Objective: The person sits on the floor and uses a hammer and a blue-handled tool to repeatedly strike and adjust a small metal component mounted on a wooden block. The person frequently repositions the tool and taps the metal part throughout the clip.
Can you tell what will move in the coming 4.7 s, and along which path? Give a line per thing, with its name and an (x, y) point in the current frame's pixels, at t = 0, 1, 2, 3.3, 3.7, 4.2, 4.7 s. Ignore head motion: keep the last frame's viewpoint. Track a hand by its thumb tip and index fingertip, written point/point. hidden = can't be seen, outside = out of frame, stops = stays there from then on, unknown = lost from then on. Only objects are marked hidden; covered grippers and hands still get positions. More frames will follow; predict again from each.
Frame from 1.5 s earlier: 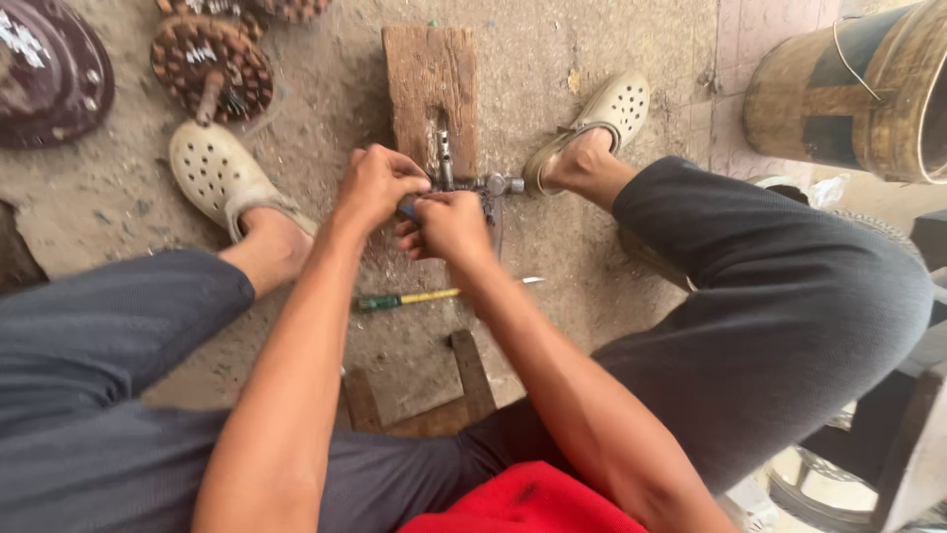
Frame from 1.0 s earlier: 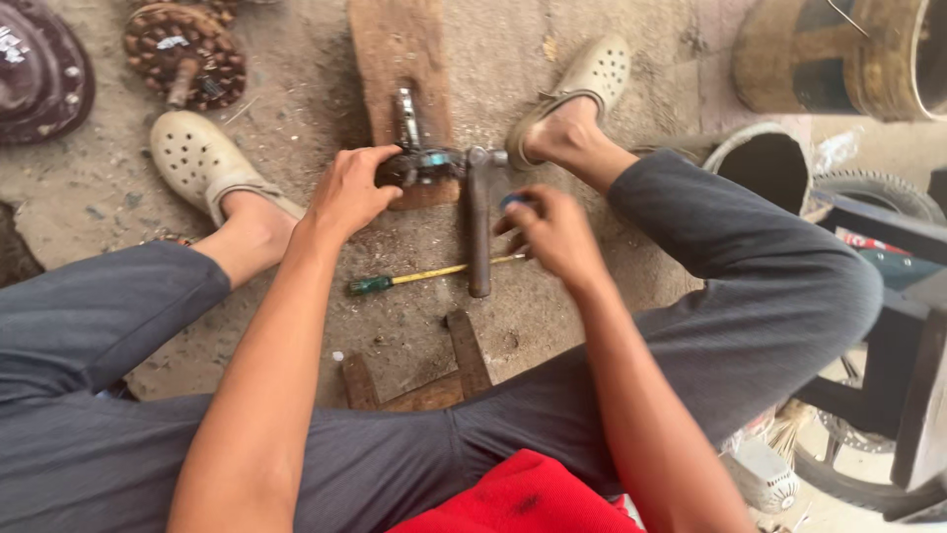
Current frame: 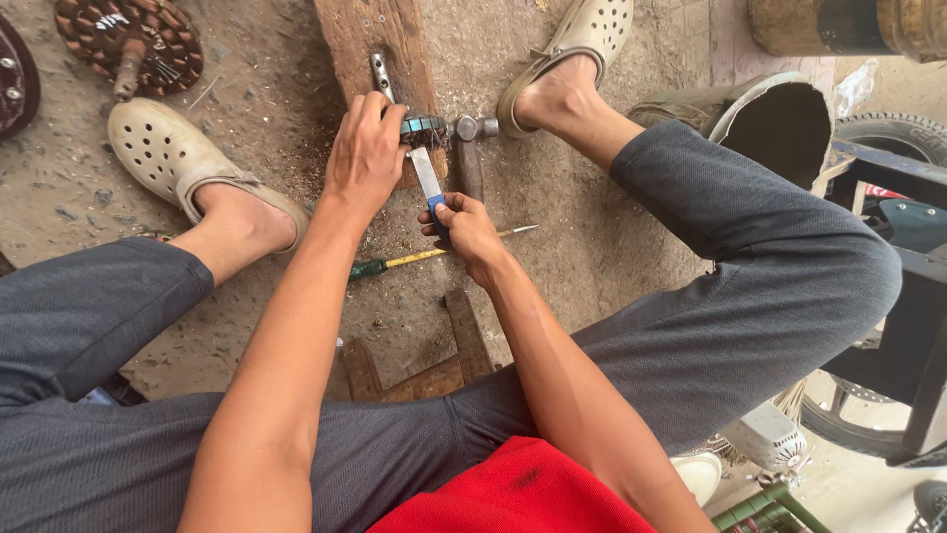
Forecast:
ball-peen hammer with wooden handle: (471, 175) (471, 175) (471, 175) (471, 175) (469, 190) (534, 185) (464, 209)
blue-handled chisel: (431, 190) (428, 161) (414, 158) (409, 170) (408, 171) (413, 163) (418, 153)
left hand: (400, 147)/(399, 111) (385, 159)/(381, 112) (377, 154)/(388, 112) (387, 165)/(415, 118) (390, 156)/(424, 116) (399, 163)/(426, 127) (413, 140)/(431, 125)
right hand: (438, 202)/(430, 205) (451, 199)/(433, 169) (431, 194)/(419, 157) (470, 85)/(455, 95) (452, 224)/(483, 221) (524, 275)/(535, 254) (498, 300)/(521, 270)

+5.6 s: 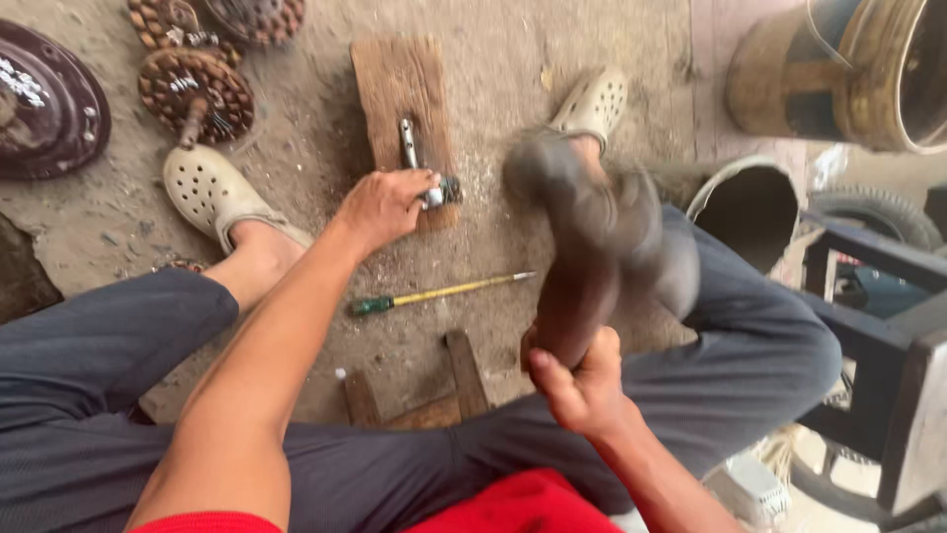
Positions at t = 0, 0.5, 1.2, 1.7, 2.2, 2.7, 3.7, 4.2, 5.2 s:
ball-peen hammer with wooden handle: (580, 266) (504, 249) (538, 262) (581, 262) (620, 296) (643, 302) (546, 286) (483, 271) (562, 222)
blue-handled chisel: (431, 195) (426, 220) (431, 197) (440, 195) (419, 192) (415, 211) (419, 198) (400, 187) (358, 162)
small metal stator with shaft: (440, 188) (434, 212) (442, 187) (422, 188) stops
left hand: (416, 211)/(431, 193) (411, 207)/(434, 183) (414, 200)/(430, 185) (416, 212)/(435, 186) (422, 201)/(425, 181) (425, 208)/(411, 199) (424, 187)/(417, 165) (420, 187)/(419, 163) (389, 146)/(391, 148)
right hand: (515, 342)/(522, 363) (513, 322)/(527, 330) (518, 341)/(525, 331) (571, 338)/(566, 342) (586, 332)/(575, 344) (599, 324)/(581, 332) (536, 360)/(552, 330) (493, 338)/(519, 326) (546, 276)/(548, 285)

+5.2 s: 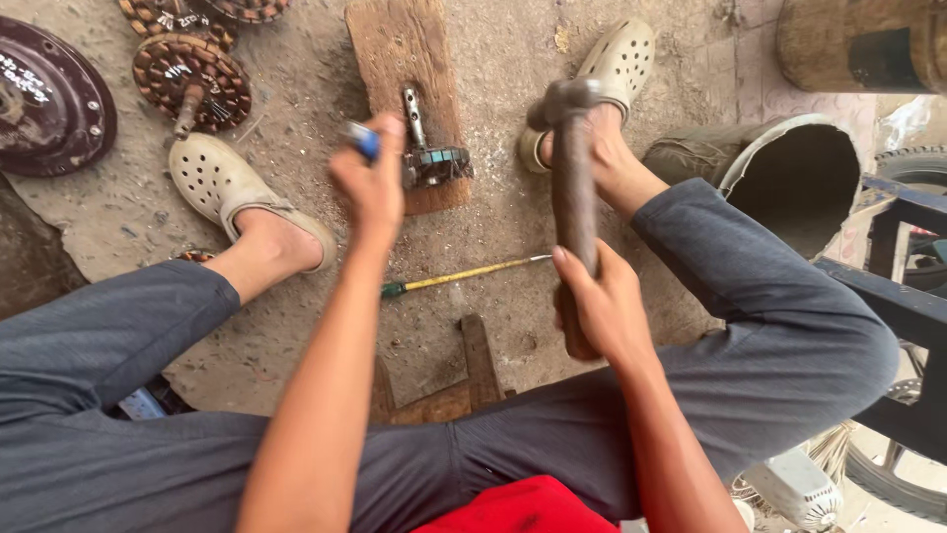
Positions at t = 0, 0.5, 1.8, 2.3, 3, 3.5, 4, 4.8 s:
ball-peen hammer with wooden handle: (573, 200) (530, 229) (513, 228) (517, 198) (535, 213) (530, 212) (500, 210) (476, 263)
blue-handled chisel: (363, 141) (338, 191) (431, 209) (420, 171) (420, 155) (324, 105) (521, 283) (556, 249)
small metal stator with shaft: (432, 164) (432, 164) (432, 164) (432, 164) (432, 164) (432, 164) (432, 164) (440, 182)
left hand: (393, 122)/(398, 124) (362, 170)/(354, 178) (446, 203)/(435, 183) (434, 176)/(404, 139) (439, 163)/(416, 154) (356, 93)/(358, 109) (557, 303)/(529, 276) (415, 188)/(422, 173)
right hand: (562, 261)/(566, 270) (533, 281)/(551, 290) (530, 278)/(551, 281) (524, 317)/(535, 269) (522, 274)/(534, 260) (526, 261)/(551, 257) (497, 297)/(494, 269) (529, 245)/(530, 235)

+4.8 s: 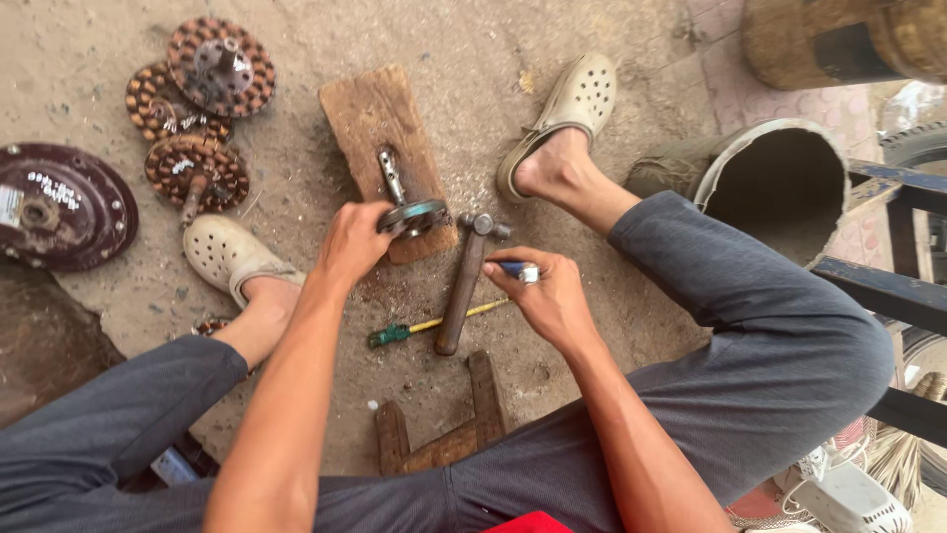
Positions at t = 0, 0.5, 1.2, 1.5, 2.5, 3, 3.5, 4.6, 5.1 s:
blue-handled chisel: (516, 271) (519, 263) (489, 261) (475, 249) (409, 234) (413, 232) hidden hidden hidden
left hand: (389, 226)/(394, 211) (386, 223)/(392, 191) (391, 215)/(399, 196) (400, 224)/(403, 197) (403, 244)/(407, 200) (418, 245)/(412, 199) (398, 233)/(417, 200) (420, 210)/(403, 210) (416, 211)/(400, 218)
right hand: (488, 270)/(491, 260) (488, 266)/(489, 251) (511, 263)/(492, 252) (487, 269)/(476, 244) (441, 266)/(422, 239) (439, 258)/(422, 236) (428, 203)/(432, 217) (404, 193)/(390, 178) (400, 190)/(390, 178)

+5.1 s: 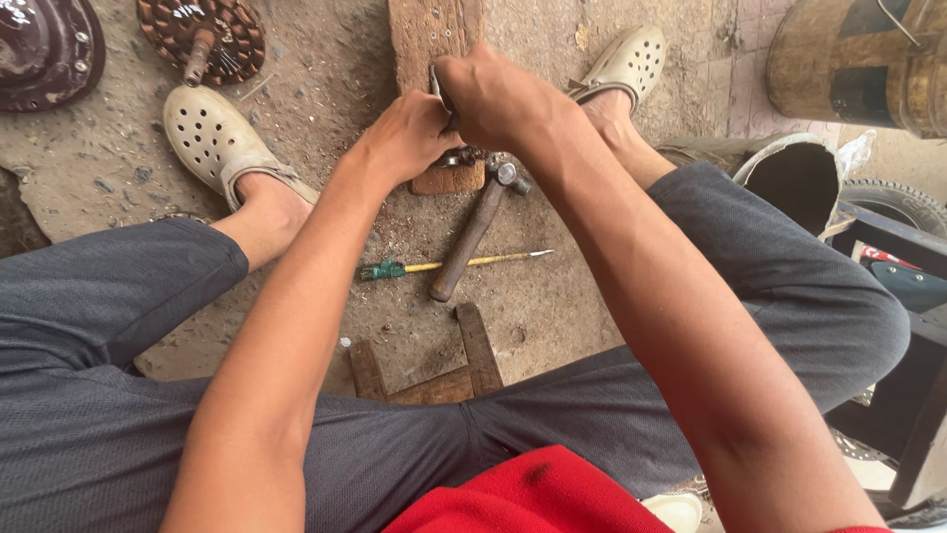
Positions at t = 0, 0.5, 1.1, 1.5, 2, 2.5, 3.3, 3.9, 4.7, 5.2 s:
ball-peen hammer with wooden handle: (473, 230) (473, 230) (473, 230) (476, 229) (516, 201) (601, 164) (707, 193) (635, 163) (544, 215) (637, 170)
blue-handled chisel: hidden hidden (469, 123) (459, 147) (460, 140) (476, 134) (485, 127) (481, 148) (477, 136) (474, 129)
small metal stator with shaft: (460, 152) (459, 154) (452, 129) (472, 129) (476, 125) (482, 143) (488, 131) (482, 144) (465, 142) (478, 117)
left hand: (472, 136)/(446, 141) (478, 137)/(445, 140) (455, 131)/(447, 147) (443, 146)/(468, 127) (445, 146)/(472, 120) (469, 142)/(473, 121) (470, 151)/(472, 130) (473, 155)/(475, 135) (468, 146)/(477, 140) (457, 151)/(474, 131)
right hand: (467, 107)/(459, 90) (466, 117)/(459, 94) (474, 149)/(466, 85) (475, 223)/(505, 226) (513, 207)/(507, 230) (592, 268)/(612, 229) (606, 270)/(617, 265) (610, 260)/(618, 278) (573, 285)/(591, 281) (598, 273)/(608, 281)

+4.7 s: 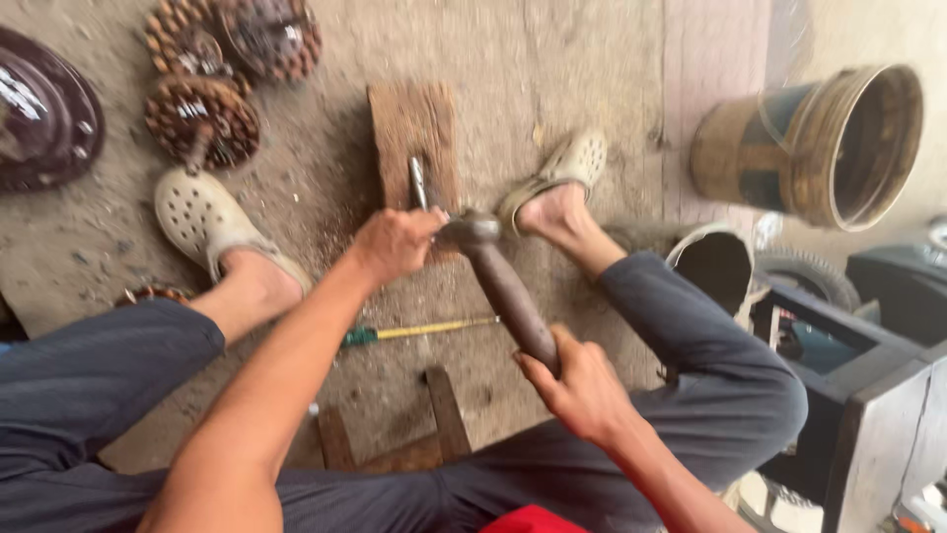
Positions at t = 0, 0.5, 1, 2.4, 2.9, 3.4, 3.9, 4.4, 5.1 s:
ball-peen hammer with wooden handle: (506, 292) (589, 256) (499, 285) (607, 298) (594, 337) (577, 332) (576, 329) (571, 328) (485, 262)
blue-handled chisel: (442, 209) (440, 202) hidden (426, 209) (410, 176) (392, 155) (404, 174) (412, 179) hidden
small metal stator with shaft: (431, 216) (444, 193) (439, 205) (435, 202) stops
left hand: (434, 219)/(442, 213) (423, 223)/(439, 204) (422, 208)/(442, 199) (399, 225)/(435, 194) (424, 199)/(421, 189) (407, 177)/(397, 169) (421, 191)/(410, 187) (428, 185)/(417, 188) (436, 211)/(436, 192)
right hand: (535, 363)/(550, 358) (557, 353)/(566, 360) (519, 355)/(544, 352) (586, 381)/(589, 392) (580, 394)/(579, 411) (564, 382)/(567, 398) (563, 385)/(570, 401) (561, 386)/(566, 399) (505, 336)/(526, 311)

